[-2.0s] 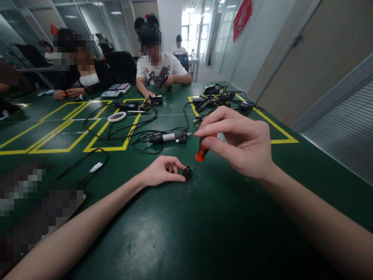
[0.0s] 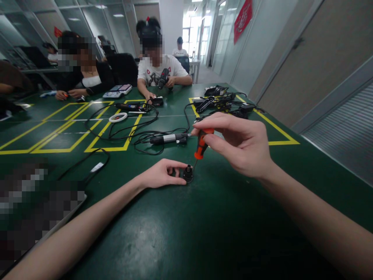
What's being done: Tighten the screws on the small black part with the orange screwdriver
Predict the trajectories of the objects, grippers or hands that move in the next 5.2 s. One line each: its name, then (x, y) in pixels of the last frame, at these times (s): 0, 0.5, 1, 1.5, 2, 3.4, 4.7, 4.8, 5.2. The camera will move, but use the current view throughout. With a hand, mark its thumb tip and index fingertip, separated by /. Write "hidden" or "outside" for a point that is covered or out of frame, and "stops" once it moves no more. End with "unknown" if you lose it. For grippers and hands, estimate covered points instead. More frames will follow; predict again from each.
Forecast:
orange and black screwdriver: (200, 152) (199, 152) (198, 153) (201, 154) (202, 153) (206, 148) (208, 147) stops
right hand: (202, 140)/(194, 135) (203, 137)/(190, 133) (202, 138)/(191, 133) (200, 140)/(194, 138) (201, 137)/(196, 137) (210, 128)/(211, 130) (215, 119)/(207, 137) (212, 122)/(208, 138) (214, 119)/(208, 135)

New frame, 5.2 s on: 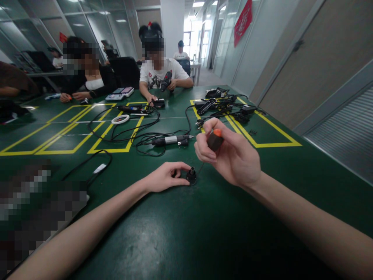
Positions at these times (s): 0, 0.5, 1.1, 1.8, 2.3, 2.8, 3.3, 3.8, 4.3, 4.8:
orange and black screwdriver: (210, 148) (213, 150) (211, 149) (215, 152) (216, 154) (216, 153) (212, 150) (211, 151) (208, 150) (211, 147)
right hand: (216, 122)/(210, 137) (219, 123)/(214, 138) (216, 121)/(211, 143) (228, 116)/(216, 146) (227, 121)/(215, 150) (224, 123)/(217, 144) (218, 122)/(217, 140) (215, 124)/(214, 141) (215, 124)/(213, 143) (220, 114)/(212, 144)

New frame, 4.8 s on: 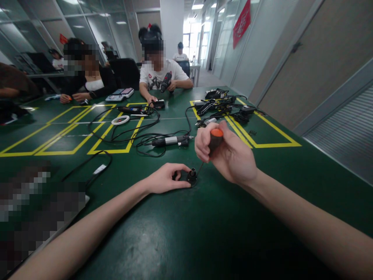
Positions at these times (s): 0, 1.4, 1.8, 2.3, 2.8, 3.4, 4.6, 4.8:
orange and black screwdriver: (212, 147) (213, 147) (213, 150) (211, 150) (214, 150) (202, 152) (208, 149) (212, 150)
left hand: (193, 187)/(192, 177) (193, 186)/(193, 177) (191, 185)/(188, 180) (187, 185)/(191, 176) (192, 189)/(192, 173) (188, 173)/(193, 167) (192, 186)/(196, 174) (193, 185)/(197, 174)
right hand: (221, 115)/(213, 144) (224, 112)/(211, 147) (219, 113)/(213, 151) (218, 115)/(210, 151) (220, 113)/(212, 147) (210, 129)/(200, 131) (203, 158)/(206, 142) (203, 162)/(198, 151)

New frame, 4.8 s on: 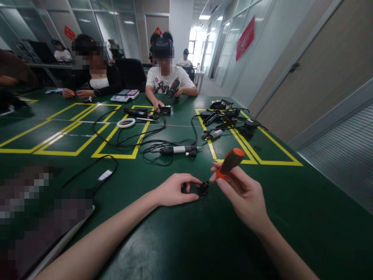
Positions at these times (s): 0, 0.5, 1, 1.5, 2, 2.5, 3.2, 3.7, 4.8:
orange and black screwdriver: (226, 167) (218, 173) (225, 175) (218, 172) (222, 171) (223, 172) (220, 167) (220, 169) (219, 174)
right hand: (216, 178)/(212, 167) (213, 184)/(215, 169) (208, 182)/(217, 180) (210, 182)/(214, 169) (209, 181)/(210, 181) (209, 182)/(214, 187) (209, 180)/(210, 183) (208, 182)/(208, 185) (205, 186)/(212, 186)

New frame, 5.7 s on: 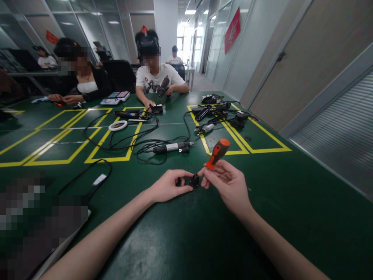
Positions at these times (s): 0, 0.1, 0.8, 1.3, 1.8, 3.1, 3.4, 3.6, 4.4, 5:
right hand: (202, 170)/(204, 169) (200, 171)/(205, 171) (200, 175)/(205, 177) (199, 174)/(205, 172) (200, 173)/(202, 172) (198, 174)/(202, 169) (200, 173)/(201, 171) (198, 175)/(204, 172) (200, 172)/(200, 172) (197, 177)/(204, 174)

